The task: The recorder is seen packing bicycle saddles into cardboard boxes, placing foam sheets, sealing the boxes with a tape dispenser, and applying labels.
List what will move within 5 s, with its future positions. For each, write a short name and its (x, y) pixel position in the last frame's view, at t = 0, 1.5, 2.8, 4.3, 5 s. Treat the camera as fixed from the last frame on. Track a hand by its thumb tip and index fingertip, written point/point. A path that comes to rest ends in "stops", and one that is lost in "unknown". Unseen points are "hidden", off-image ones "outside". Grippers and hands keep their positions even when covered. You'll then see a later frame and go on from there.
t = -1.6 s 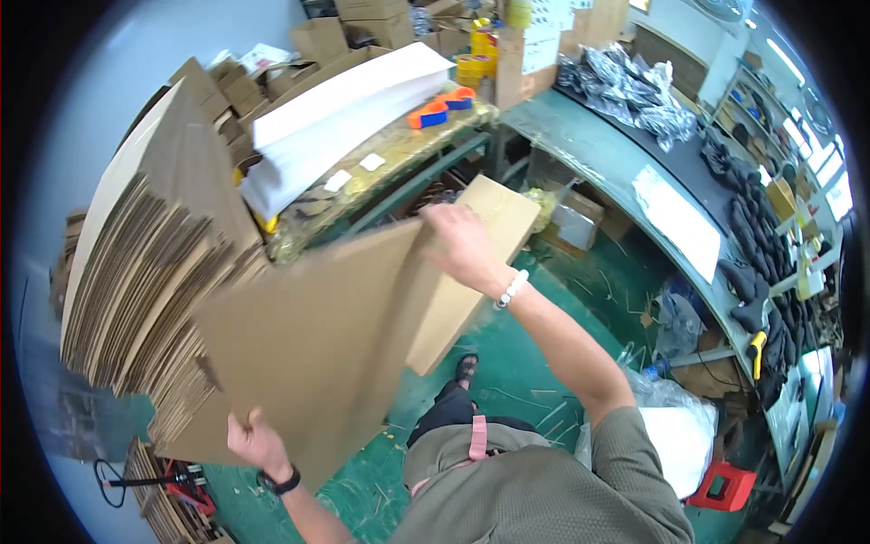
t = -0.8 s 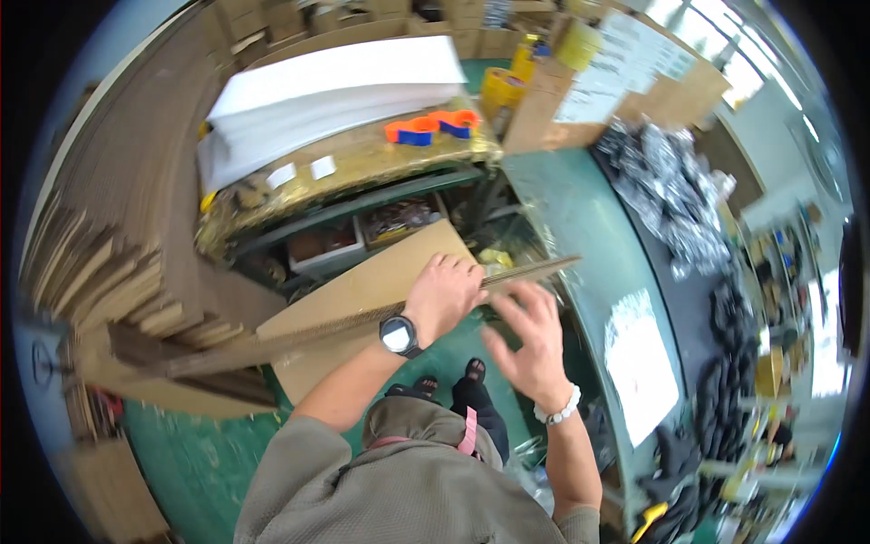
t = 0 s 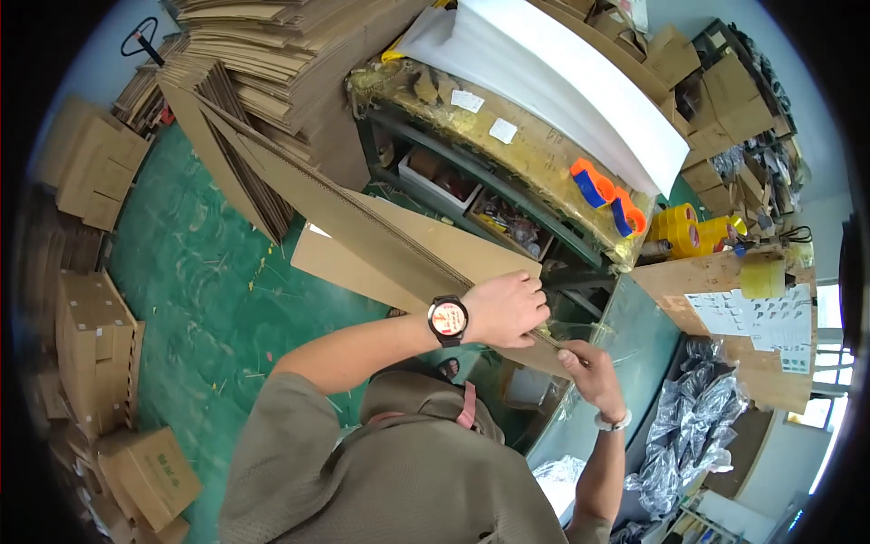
long brown cardboard box: (374, 238) (381, 234) (398, 242) (431, 235) (375, 227)
orange and blue tape dispenser: (591, 184) (591, 184) (591, 184) (590, 195) (457, 163)
left hand: (525, 342)/(528, 314) (448, 366)/(443, 346) (322, 339)/(323, 297) (393, 233)/(381, 196) (415, 237)/(408, 203)
right hand: (559, 356)/(565, 343) (624, 236)/(626, 248) (537, 292)/(539, 268) (594, 212)/(599, 206) (442, 143)/(453, 151)

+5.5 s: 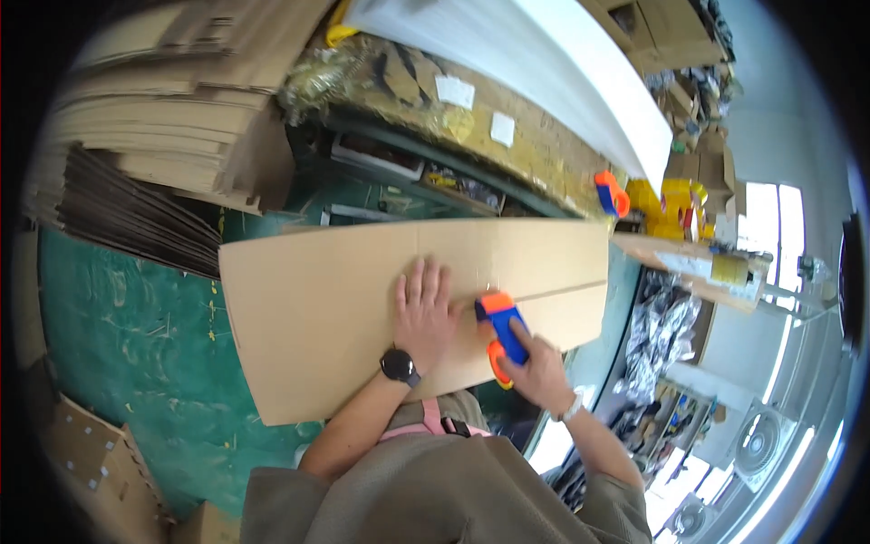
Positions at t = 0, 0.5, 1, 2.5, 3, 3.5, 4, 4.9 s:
long brown cardboard box: (415, 316) (426, 304) (398, 305) (404, 290) (448, 293) (444, 301) (399, 280) (432, 289)
orange and blue tape dispenser: (503, 333) (478, 393) (484, 412) (560, 304) (597, 283) (586, 266) (584, 235) (578, 176)
left hand: (460, 305)/(444, 268) (461, 305)/(444, 271) (401, 364)/(431, 351) (255, 318)/(237, 319) (492, 276)/(476, 247) (485, 285)/(469, 255) (499, 277)/(473, 249) (246, 366)/(235, 354)
right hand: (503, 364)/(517, 325) (470, 394)/(477, 378) (516, 402)/(497, 398) (580, 312)/(557, 290) (606, 295)/(587, 278) (580, 272)/(576, 252) (574, 190)/(569, 175) (627, 287)/(615, 291)

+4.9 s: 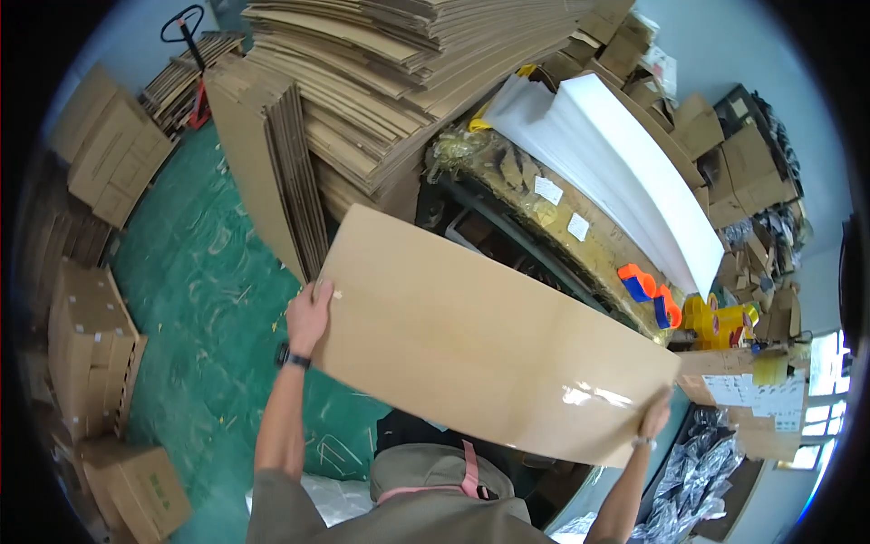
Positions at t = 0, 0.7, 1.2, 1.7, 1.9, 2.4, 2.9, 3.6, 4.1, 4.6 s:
long brown cardboard box: (489, 340) (488, 297) (496, 320) (474, 361) (467, 363) (486, 360) stops
white foam sheet: (650, 170) (650, 170) (650, 170) (650, 170) (650, 170) (649, 178) (669, 176) (480, 342) (459, 340) (598, 437)
left hand: (323, 284)/(316, 284) (297, 320)/(290, 312) (394, 332)/(376, 339) (393, 363)/(383, 368) (397, 371)/(388, 375) (522, 327)/(518, 313) (611, 233)/(624, 203) (428, 344)/(425, 337) (375, 324)/(387, 299) (575, 378)/(571, 373)
right hand: (668, 390)/(658, 401) (625, 444)/(626, 443) (611, 426)/(609, 428) (657, 308)/(670, 297) (663, 251)/(677, 237) (677, 248)/(678, 245) (698, 246)/(699, 234) (514, 400)/(517, 397) (515, 396)/(531, 387) (615, 423)/(620, 411)

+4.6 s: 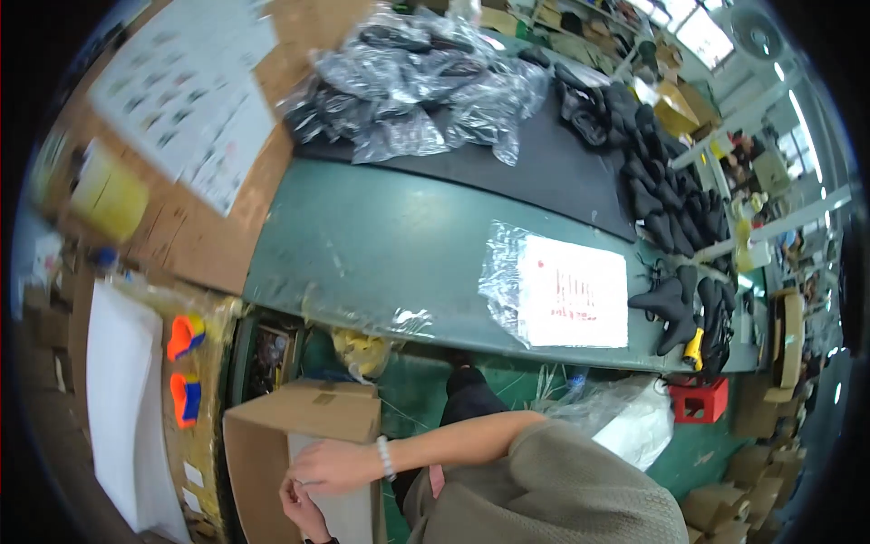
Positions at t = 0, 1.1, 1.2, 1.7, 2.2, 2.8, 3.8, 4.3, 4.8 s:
black bicycle saddle: hidden (657, 229) (657, 229) (650, 239) (640, 268) (644, 312) (665, 290) (607, 310) (599, 272)
clear plastic bag: hidden hidden hidden hidden hidden (530, 311) (535, 304) (542, 307) (605, 280)
left hand: (305, 480)/(304, 476) (524, 329)/(529, 306) (540, 324)/(540, 305) (635, 277)/(620, 273) (660, 276)/(641, 263) (602, 287)/(595, 296) (590, 312)/(585, 316) (594, 289)/(595, 292) (659, 338)/(656, 334)
right hand: (315, 484)/(301, 471) (630, 301)/(634, 305) (638, 279)/(641, 283) (655, 254)/(647, 255) (680, 282)/(669, 277) (659, 343)/(647, 337) (677, 332)/(675, 306) (638, 338)/(639, 308) (649, 295)/(637, 291)

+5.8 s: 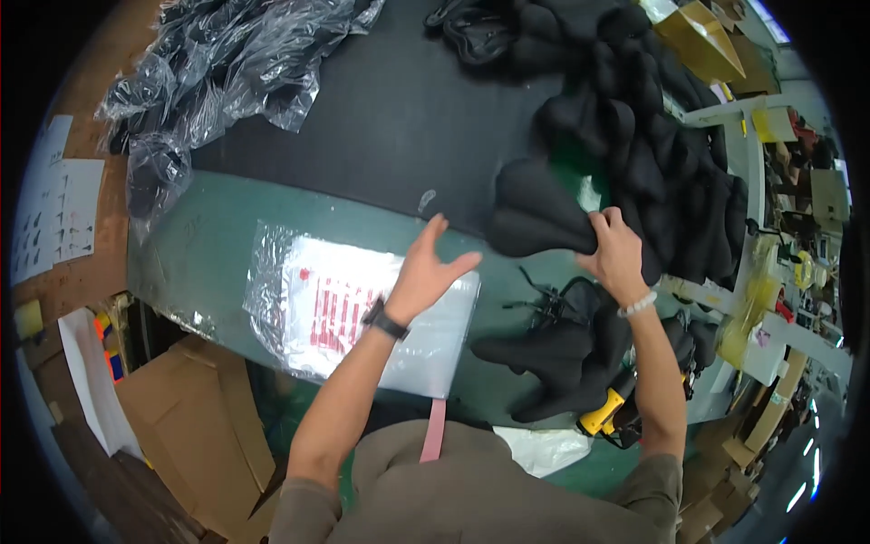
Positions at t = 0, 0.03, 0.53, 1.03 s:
black bicycle saddle: (538, 215) (532, 225) (454, 361) (483, 352)
left hand: (467, 256)/(442, 224) (479, 254)/(453, 220) (421, 352)/(417, 353) (434, 341)/(431, 339)
right hand: (588, 246)/(595, 209) (579, 261)/(589, 223) (501, 386)/(508, 350) (504, 404)/(529, 369)

